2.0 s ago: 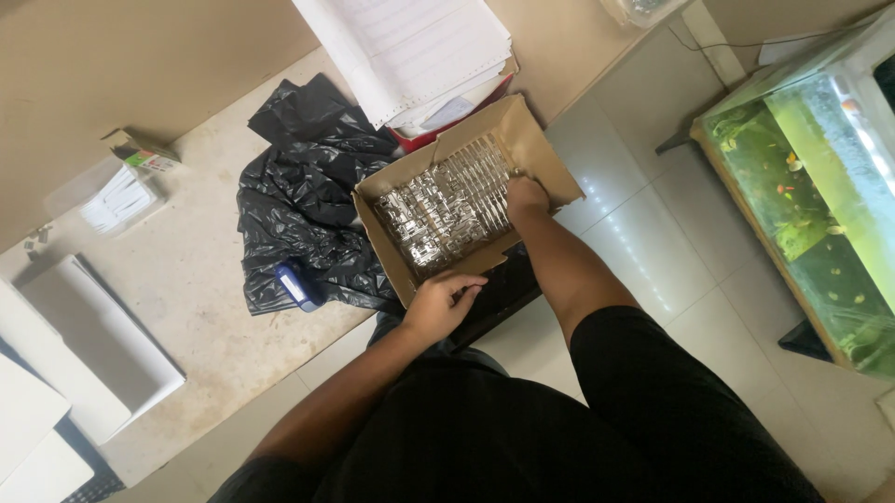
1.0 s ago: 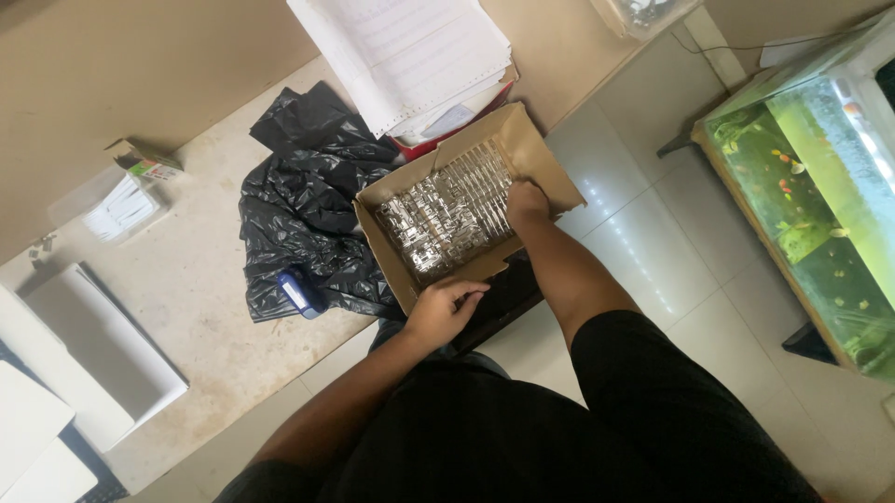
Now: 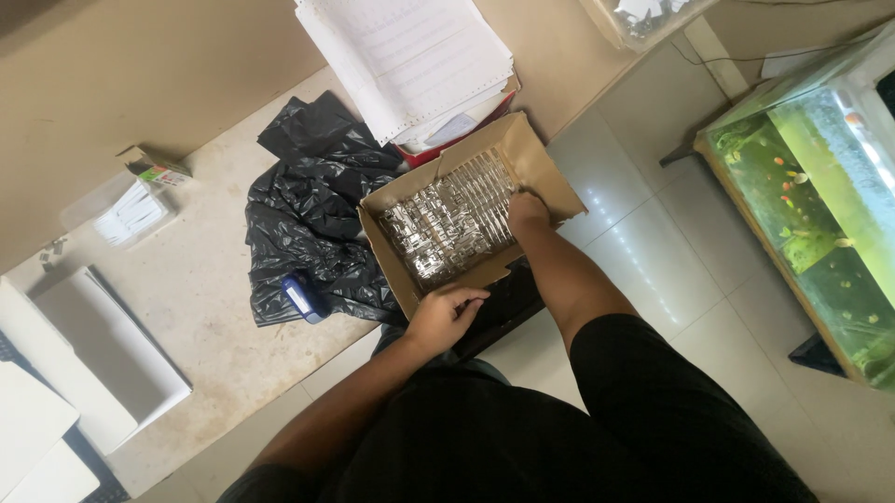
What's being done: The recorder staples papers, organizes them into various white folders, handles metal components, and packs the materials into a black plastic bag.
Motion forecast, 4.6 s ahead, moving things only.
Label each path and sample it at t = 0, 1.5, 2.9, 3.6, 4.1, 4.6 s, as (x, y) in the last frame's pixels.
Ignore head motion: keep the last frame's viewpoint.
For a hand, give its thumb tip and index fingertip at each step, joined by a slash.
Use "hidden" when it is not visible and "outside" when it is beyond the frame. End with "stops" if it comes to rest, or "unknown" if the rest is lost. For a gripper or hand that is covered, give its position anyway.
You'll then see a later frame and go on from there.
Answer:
left hand: (478, 304)/(485, 294) (479, 304)/(485, 294) (197, 433)/(198, 420) outside outside outside
right hand: (517, 203)/(518, 204) (520, 208)/(522, 204) (296, 339)/(291, 327) (18, 467)/(4, 458) outside outside

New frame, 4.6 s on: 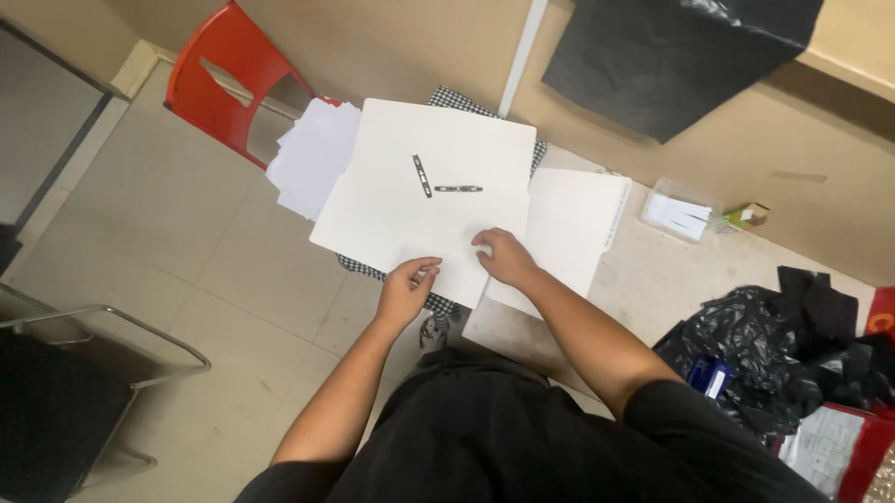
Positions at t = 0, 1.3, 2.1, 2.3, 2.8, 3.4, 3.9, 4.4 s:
metal paper fastener strip: (459, 189) (509, 293) (692, 451) (727, 490) outside outside outside hidden
left hand: (437, 271)/(439, 260) (517, 290)/(522, 281) outside/(735, 497) outside outside outside outside outside
right hand: (480, 255)/(475, 244) (533, 304)/(528, 290) (766, 502)/(784, 491) outside outside outside outside outside

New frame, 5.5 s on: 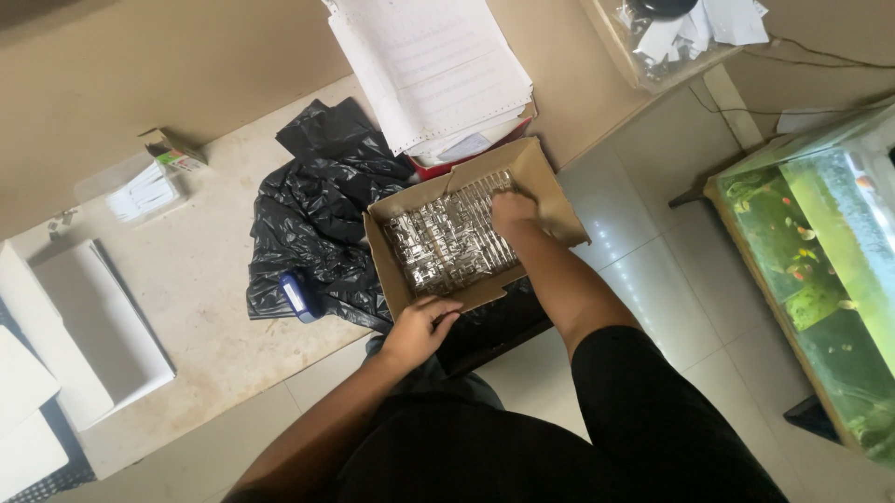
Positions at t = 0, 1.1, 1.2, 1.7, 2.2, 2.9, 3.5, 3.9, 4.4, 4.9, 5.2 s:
blue stapler: (296, 296) (296, 296) (296, 296) (296, 296) (276, 299) (189, 227) (152, 187) (112, 216) stops
black plastic bag: (308, 260) (308, 260) (308, 260) (308, 260) (308, 260) (308, 260) (308, 260) (308, 260) (246, 287) (135, 302) (77, 310)
left hand: (454, 316)/(458, 305) (280, 353)/(283, 340) (249, 361)/(252, 346) (139, 380)/(144, 365) (163, 379)/(168, 364) (143, 372)/(145, 358) (124, 377)/(127, 365) (136, 360)/(142, 346) (149, 362)/(148, 340) (78, 359)/(66, 341) (7, 412)/outside
right hand: (501, 209)/(502, 209) (320, 323)/(312, 314) (294, 329)/(286, 320) (198, 354)/(191, 347) (267, 321)/(253, 287) (192, 230)/(209, 188) (180, 194)/(195, 149) (275, 324)/(253, 287) (211, 302)/(203, 288) (110, 340)/(77, 322) (104, 307)/(90, 282)

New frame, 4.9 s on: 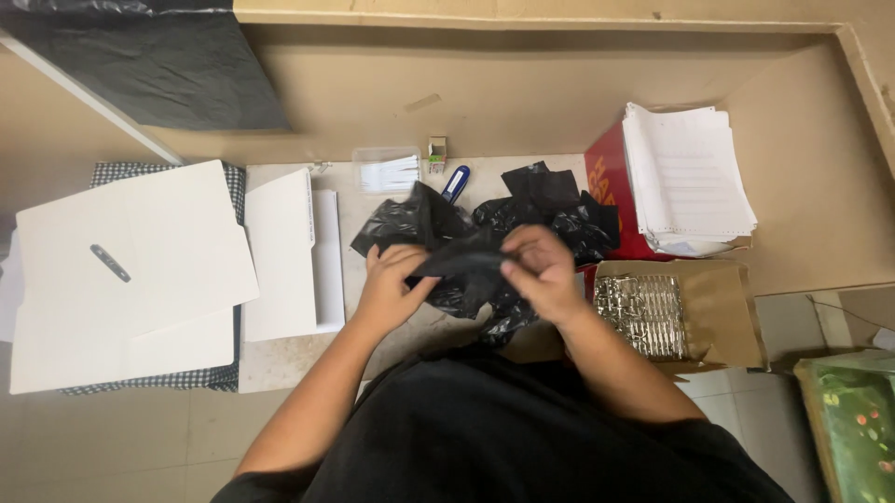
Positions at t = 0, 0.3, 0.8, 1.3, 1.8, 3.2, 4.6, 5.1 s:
black plastic bag: (447, 254) (424, 243) (379, 267) (344, 262) (348, 266) (427, 255) (474, 243) (482, 223)
left hand: (435, 280)/(432, 263) (417, 298)/(429, 277) (407, 332)/(425, 312) (332, 309)/(335, 291) (291, 297)/(291, 278) (389, 240)/(388, 226) (341, 197)/(294, 157) (364, 233)/(362, 203)
right hand: (499, 278)/(498, 256) (526, 254)/(518, 231) (463, 309)/(463, 270) (445, 307)/(439, 282) (454, 292)/(446, 275) (527, 272)/(519, 256) (599, 190)/(586, 165) (611, 150)/(599, 140)

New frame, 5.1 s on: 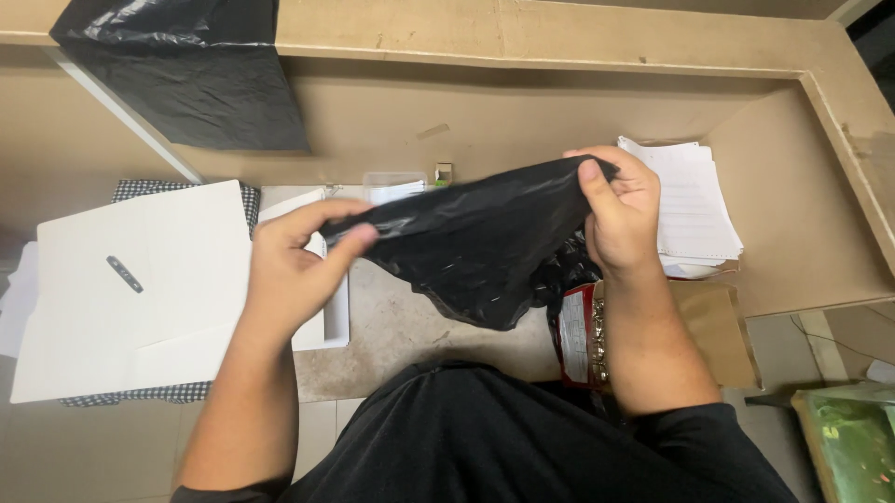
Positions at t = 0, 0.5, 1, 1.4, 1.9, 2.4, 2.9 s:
black plastic bag: (475, 238) (471, 270) (356, 266) (327, 239) (431, 243) (566, 305) (561, 207)
left hand: (369, 236)/(368, 210) (453, 223)/(448, 202) (215, 174)/(223, 166) (97, 173)/(92, 158) (91, 212)/(132, 202) (233, 319)/(315, 305) (363, 297)/(365, 266)
right hand: (585, 166)/(575, 158) (478, 227)/(467, 192) (512, 283)/(516, 274) (613, 238)/(609, 228) (816, 190)/(764, 134) (692, 171)/(641, 145) (577, 182)/(533, 173)

